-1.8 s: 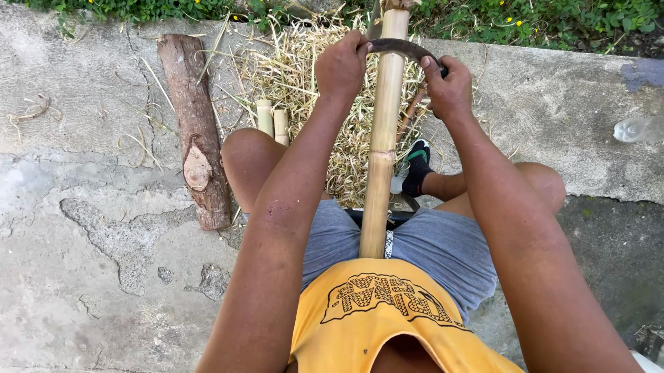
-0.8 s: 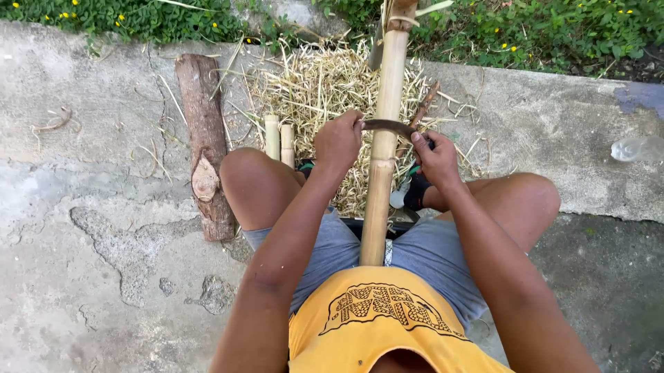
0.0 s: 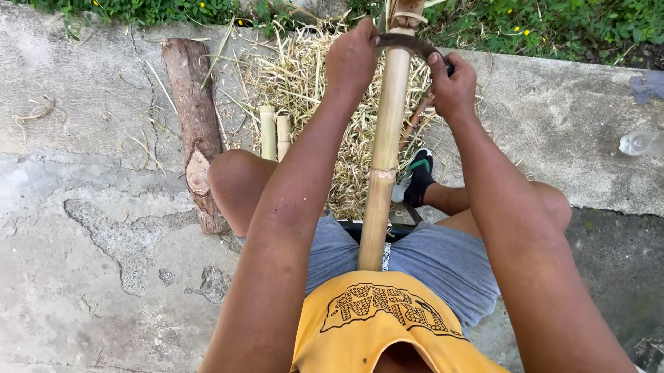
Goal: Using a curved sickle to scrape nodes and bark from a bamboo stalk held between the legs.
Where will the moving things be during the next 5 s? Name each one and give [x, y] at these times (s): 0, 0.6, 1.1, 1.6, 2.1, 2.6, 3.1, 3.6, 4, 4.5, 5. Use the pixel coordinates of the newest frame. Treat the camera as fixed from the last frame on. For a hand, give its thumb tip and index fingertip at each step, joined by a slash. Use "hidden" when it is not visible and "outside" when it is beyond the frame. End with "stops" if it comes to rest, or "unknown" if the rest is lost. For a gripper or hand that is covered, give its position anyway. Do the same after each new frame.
curved sickle with dark handle: [419, 46] [411, 165] [481, 161] [477, 172] [473, 170] [478, 170] [475, 174] [473, 173] [478, 167] [428, 134] [423, 72]
long bamboo stalk: [387, 145] [387, 145] [387, 145] [392, 154] [393, 155] [390, 159] [393, 162] [392, 165] [394, 164] [391, 159] [391, 159]
left hand: [377, 32]/[373, 39] [365, 161]/[360, 160] [372, 186]/[362, 171] [402, 194]/[394, 194] [410, 235]/[387, 197] [399, 197]/[368, 166] [414, 217]/[384, 172] [410, 219]/[380, 172] [412, 214]/[388, 177] [394, 131]/[383, 104] [386, 54]/[379, 58]
right hand: [432, 53]/[434, 74] [420, 170]/[424, 180] [485, 188]/[463, 200] [484, 198]/[460, 208] [480, 195]/[459, 205] [489, 196]/[461, 204] [487, 200]/[460, 208] [484, 201]/[457, 208] [488, 196]/[461, 204] [443, 143]/[434, 160] [433, 81]/[432, 99]

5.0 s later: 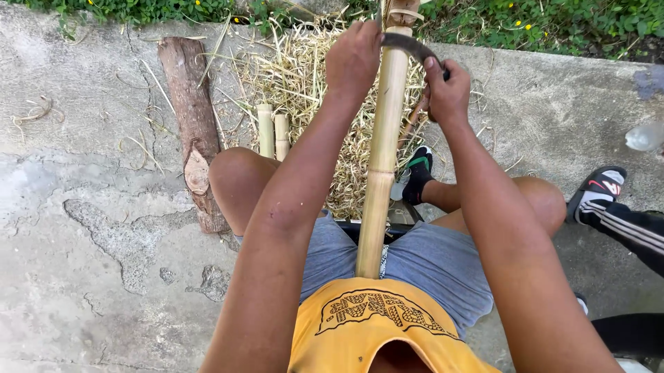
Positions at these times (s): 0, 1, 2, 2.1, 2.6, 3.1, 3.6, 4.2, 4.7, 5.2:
curved sickle with dark handle: [418, 50] [409, 135] [413, 40] [412, 56] [402, 165] [469, 145] [456, 156] [415, 146] [408, 210] [419, 139]
left hand: [380, 31]/[374, 35] [373, 126]/[368, 129] [371, 34]/[363, 39] [369, 47]/[362, 53] [360, 156]/[354, 160] [363, 177]/[349, 160] [394, 219]/[375, 178] [383, 133]/[378, 115] [374, 206]/[371, 203] [380, 127]/[376, 127]
right hand: [429, 59]/[428, 78] [419, 145]/[419, 158] [423, 47]/[432, 67] [423, 61]/[432, 80] [414, 171]/[422, 182] [479, 170]/[461, 185] [472, 182]/[452, 195] [423, 152]/[422, 171] [417, 211]/[419, 224] [427, 143]/[431, 158]

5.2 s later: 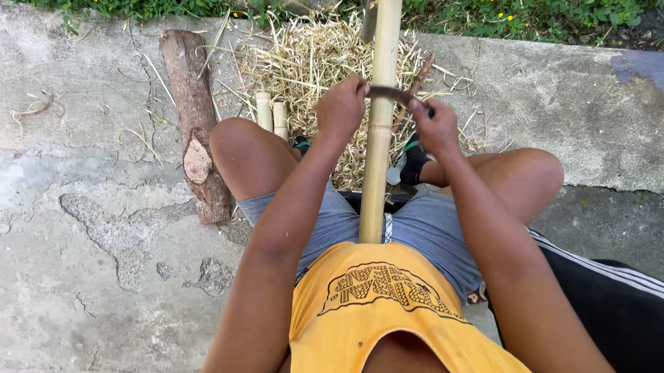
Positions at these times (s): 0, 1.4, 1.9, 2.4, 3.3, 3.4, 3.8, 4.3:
curved sickle with dark handle: [403, 97] [391, 122] [429, 129] [455, 132] [450, 131] [450, 130] [452, 124] [406, 112]
left hand: [365, 86]/[363, 88] [352, 113]/[347, 118] [333, 129]/[333, 125] [372, 134]/[393, 144] [391, 140]/[378, 137] [391, 138]/[378, 135] [398, 166]/[375, 148] [393, 166]/[366, 146]
right hand: [411, 101]/[416, 119] [401, 125]/[409, 140] [449, 148]/[437, 165] [470, 157]/[452, 171] [464, 153]/[446, 169] [466, 152]/[448, 167] [468, 149]/[450, 164] [425, 123]/[420, 142]

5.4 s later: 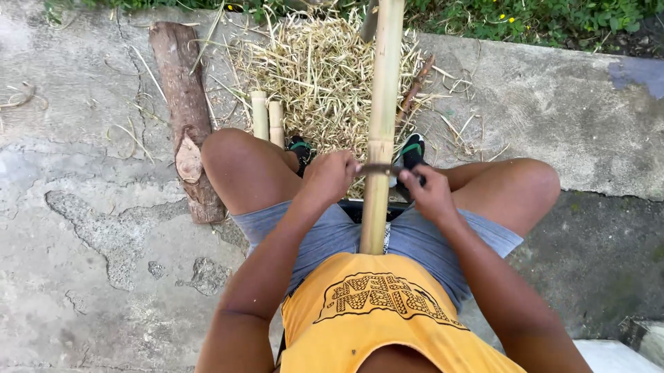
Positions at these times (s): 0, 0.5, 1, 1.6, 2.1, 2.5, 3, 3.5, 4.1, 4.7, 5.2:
curved sickle with dark handle: [392, 170] [401, 107] [397, 158] [397, 162] [398, 171] [435, 135] [463, 136] [459, 128] [407, 95] [408, 123] [402, 192]
left hand: [355, 158]/[351, 162] [363, 97]/[357, 96] [358, 151]/[354, 152] [353, 161]/[356, 164] [353, 159]/[355, 164] [374, 161]/[365, 151] [405, 186]/[369, 130] [403, 182]/[365, 130] [372, 84]/[372, 88] [379, 117]/[370, 111] [365, 191]/[362, 193]
right hand: [404, 170]/[412, 177] [408, 110]/[419, 126] [407, 162]/[415, 172] [406, 165]/[416, 174] [407, 174]/[420, 182] [456, 156]/[443, 173] [474, 167]/[451, 180] [472, 152]/[454, 167] [417, 101]/[424, 120] [415, 131]/[417, 147] [412, 188]/[417, 197]

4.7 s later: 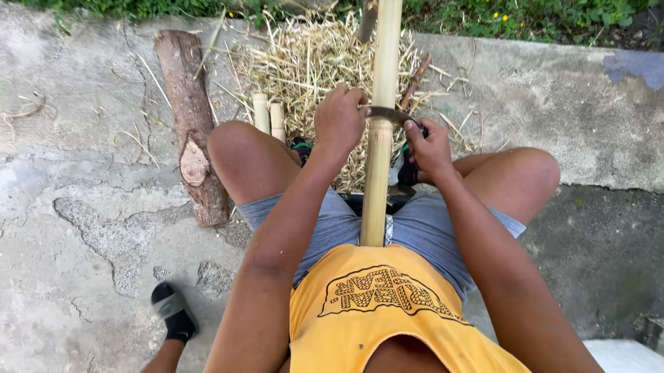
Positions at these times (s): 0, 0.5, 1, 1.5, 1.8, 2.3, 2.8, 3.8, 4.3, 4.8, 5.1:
curved sickle with dark handle: [398, 116] [396, 183] [464, 131] [428, 141] [403, 122] [399, 137] [454, 121] [405, 129] [463, 134] [456, 143] [449, 146]
long bamboo stalk: [382, 118] [382, 118] [384, 133] [381, 127] [382, 117] [382, 117] [381, 125] [385, 130] [385, 130] [384, 136] [385, 137]
left hand: [370, 111]/[362, 105] [360, 183]/[357, 186] [404, 190]/[367, 160] [386, 179]/[385, 174] [371, 117]/[361, 97] [362, 127]/[357, 131] [398, 179]/[366, 160] [369, 116]/[368, 118] [373, 171]/[360, 156] [392, 160]/[389, 171] [389, 155]/[394, 172]
right hand: [406, 124]/[409, 140] [406, 179]/[412, 190] [476, 161]/[453, 172] [449, 162]/[435, 175] [414, 130]/[418, 146] [407, 142]/[414, 156] [467, 143]/[451, 158] [413, 138]/[415, 153] [469, 161]/[451, 176] [465, 171]/[444, 184] [460, 171]/[441, 185]

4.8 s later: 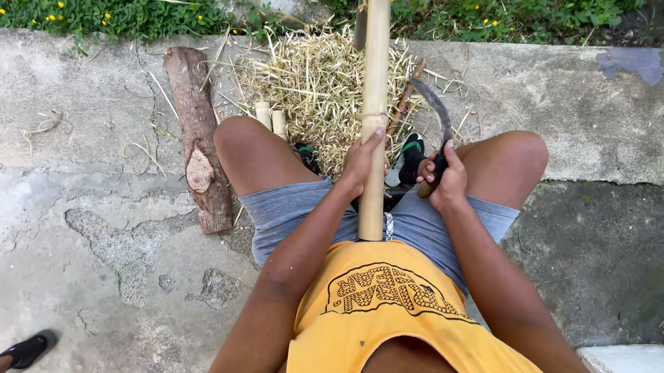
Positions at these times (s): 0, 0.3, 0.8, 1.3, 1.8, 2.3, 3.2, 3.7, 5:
curved sickle with dark handle: [443, 115] [437, 118] [447, 114] [411, 90] [379, 97] [374, 98] [394, 90] [438, 98] [434, 99]
left hand: [381, 130]/[380, 144] [379, 126]/[385, 145] [360, 140]/[363, 144] [383, 167]/[372, 147] [350, 86]/[343, 69] [346, 94]/[347, 92] [343, 95]/[343, 84] [386, 116]/[373, 115] [358, 103]/[385, 125]
right hand: [453, 141]/[435, 156] [449, 142]/[432, 157] [459, 139]/[438, 153] [434, 104]/[420, 125] [389, 102]/[396, 123] [381, 98]/[398, 115] [405, 97]/[407, 116] [451, 120]/[432, 138] [447, 120]/[427, 137]

